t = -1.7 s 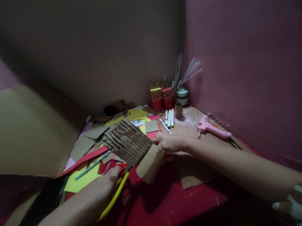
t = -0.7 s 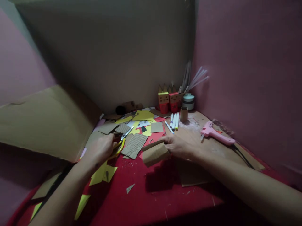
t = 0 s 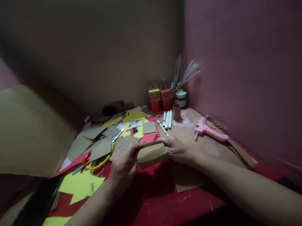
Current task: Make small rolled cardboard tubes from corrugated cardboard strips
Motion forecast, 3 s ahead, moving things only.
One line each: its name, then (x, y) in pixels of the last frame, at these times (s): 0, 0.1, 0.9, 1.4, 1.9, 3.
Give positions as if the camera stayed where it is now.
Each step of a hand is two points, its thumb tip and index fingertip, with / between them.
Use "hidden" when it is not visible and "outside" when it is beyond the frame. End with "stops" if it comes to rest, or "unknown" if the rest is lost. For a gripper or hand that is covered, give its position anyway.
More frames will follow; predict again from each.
rolled cardboard tube: (152, 154) (153, 155) (154, 152) (161, 149) (155, 149) (155, 144)
left hand: (136, 153)/(144, 149) (136, 155)/(144, 149) (149, 153)/(149, 154) (148, 151)/(150, 157) (139, 148)/(144, 142) (152, 151)/(156, 151)
right hand: (157, 152)/(157, 155) (158, 153)/(157, 157) (156, 150)/(150, 152) (159, 149)/(153, 149) (156, 148)/(148, 142) (167, 128)/(163, 122)

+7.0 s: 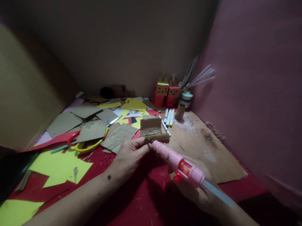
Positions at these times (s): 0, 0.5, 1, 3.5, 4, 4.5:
pink hot glue gun: hidden (183, 163) (183, 163) hidden (196, 159) (204, 135)
left hand: (160, 145)/(164, 138) (159, 142)/(162, 135) (158, 143)/(161, 136) (155, 141)/(158, 133) (155, 140)/(157, 133) (153, 137)/(157, 131)

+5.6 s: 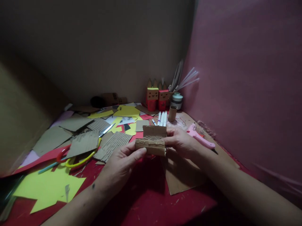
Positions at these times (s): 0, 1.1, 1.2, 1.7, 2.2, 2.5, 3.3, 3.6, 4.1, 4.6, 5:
rolled cardboard tube: (152, 141) (150, 154) (150, 155) (151, 154) (151, 158) (146, 145) (146, 142) (149, 141) (147, 164) (150, 175) (150, 176)
left hand: (148, 148)/(155, 143) (147, 154)/(149, 155) (148, 154)/(149, 155) (148, 152)/(147, 155) (145, 148)/(151, 152) (140, 143)/(146, 148) (143, 140)/(150, 148) (143, 142)/(145, 145) (146, 146)/(153, 141) (151, 155)/(148, 160) (152, 159)/(147, 163)
right hand: (158, 142)/(152, 140) (156, 154)/(147, 146) (156, 154)/(147, 147) (160, 153)/(146, 147) (164, 154)/(146, 153) (167, 147)/(158, 139) (153, 147)/(150, 146) (152, 147)/(149, 145) (153, 158)/(152, 161) (153, 162)/(160, 168) (156, 163)/(160, 170)

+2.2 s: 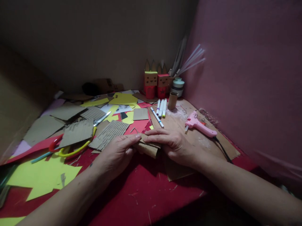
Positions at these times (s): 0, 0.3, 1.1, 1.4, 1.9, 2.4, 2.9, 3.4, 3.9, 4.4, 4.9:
rolled cardboard tube: (149, 147) (143, 134) (142, 130) (146, 129) (144, 154) (147, 165) (148, 166) (145, 167) (151, 124) (141, 128) (142, 131)
left hand: (142, 137)/(149, 141) (136, 132)/(143, 137) (139, 128)/(147, 136) (139, 131)/(142, 134) (143, 135)/(150, 129) (148, 145)/(145, 149) (149, 148)/(144, 152) (147, 150)/(143, 154) (142, 131)/(140, 136) (143, 132)/(144, 130) (145, 136)/(146, 138)
right hand: (163, 142)/(143, 142) (166, 136)/(155, 127) (150, 136)/(148, 135) (150, 135)/(147, 134) (150, 148)/(149, 151) (150, 151)/(158, 158) (153, 152)/(158, 159) (148, 163)/(150, 162) (156, 123)/(157, 127) (150, 125)/(149, 135) (145, 135)/(149, 139)

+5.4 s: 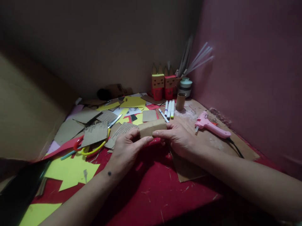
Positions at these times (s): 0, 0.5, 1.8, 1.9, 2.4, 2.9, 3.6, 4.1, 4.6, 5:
rolled cardboard tube: (152, 129) (159, 127) (157, 125) (156, 126) (155, 126) (157, 124) (156, 144) (156, 146) (156, 147) (157, 149)
left hand: (155, 137)/(153, 133) (155, 139)/(152, 133) (150, 132)/(146, 124) (152, 134)/(148, 127) (151, 131)/(147, 133) (154, 133)/(155, 131) (153, 146)/(157, 153) (154, 148)/(157, 156) (154, 149)/(156, 159) (155, 150)/(157, 159)
right hand: (153, 134)/(151, 131) (159, 132)/(160, 131) (157, 135)/(153, 131) (157, 136)/(154, 133) (159, 135)/(158, 130) (162, 125)/(160, 126) (159, 142)/(153, 138) (159, 144)/(161, 143) (159, 146)/(160, 148) (160, 146)/(159, 153)

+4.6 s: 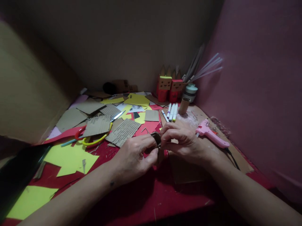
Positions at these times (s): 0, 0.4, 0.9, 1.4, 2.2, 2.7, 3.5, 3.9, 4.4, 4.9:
rolled cardboard tube: (158, 147) (158, 148) (157, 149) (156, 148) (156, 147) (153, 143) (152, 152) (152, 153) (153, 153) (150, 146)
left hand: (156, 149)/(156, 159) (156, 149)/(157, 159) (155, 146)/(154, 157) (153, 147)/(154, 156) (156, 151)/(152, 158) (152, 146)/(152, 144) (153, 152)/(155, 131) (154, 154)/(156, 133) (154, 155)/(155, 138) (150, 146)/(154, 133)
right hand: (161, 146)/(162, 148) (162, 147)/(160, 153) (161, 145)/(161, 151) (161, 143)/(161, 149) (161, 143)/(158, 144) (159, 139)/(156, 144) (157, 153)/(161, 140) (156, 155)/(157, 140) (157, 155)/(156, 152) (150, 148)/(153, 146)

